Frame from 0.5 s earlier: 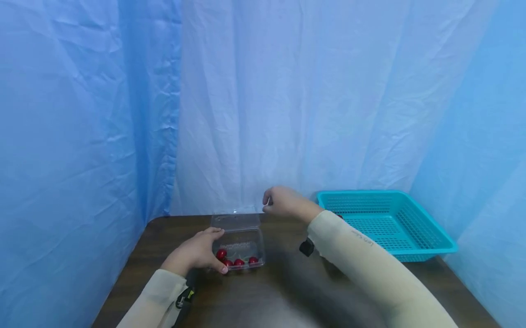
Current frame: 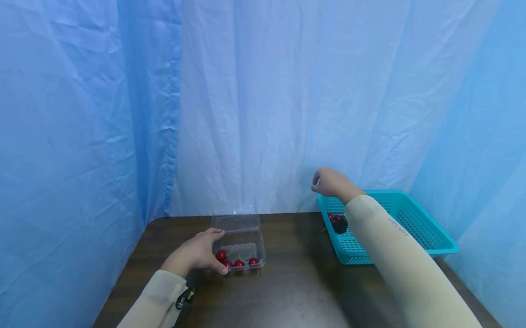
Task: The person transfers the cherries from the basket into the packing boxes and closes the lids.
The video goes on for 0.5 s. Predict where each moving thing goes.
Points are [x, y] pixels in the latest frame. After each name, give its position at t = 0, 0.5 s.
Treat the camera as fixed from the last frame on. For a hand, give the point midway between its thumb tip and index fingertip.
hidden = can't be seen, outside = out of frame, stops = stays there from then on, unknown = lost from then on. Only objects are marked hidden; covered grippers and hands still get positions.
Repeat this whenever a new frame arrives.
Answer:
right hand: [310, 188] [334, 198]

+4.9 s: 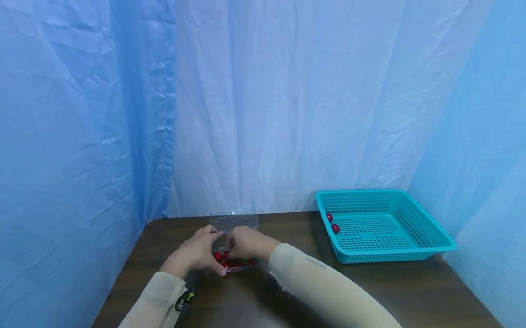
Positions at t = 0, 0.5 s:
right hand: [227, 253] [255, 222]

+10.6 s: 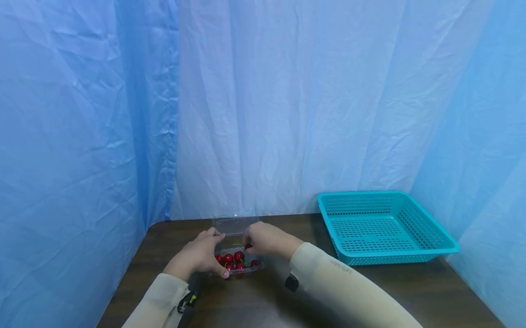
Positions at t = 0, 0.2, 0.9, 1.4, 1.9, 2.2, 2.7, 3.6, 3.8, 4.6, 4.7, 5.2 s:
red cherry: [248, 247] [250, 249] [261, 244] stops
left hand: [226, 252] [226, 253] [214, 232] [210, 230] [212, 228] [213, 226] [211, 219] [213, 220] [215, 225] [218, 240] stops
right hand: [243, 251] [244, 254] [255, 222] [256, 226] [256, 229] [256, 229] [258, 228] [262, 225] [263, 224] [264, 227] [264, 229] [263, 234]

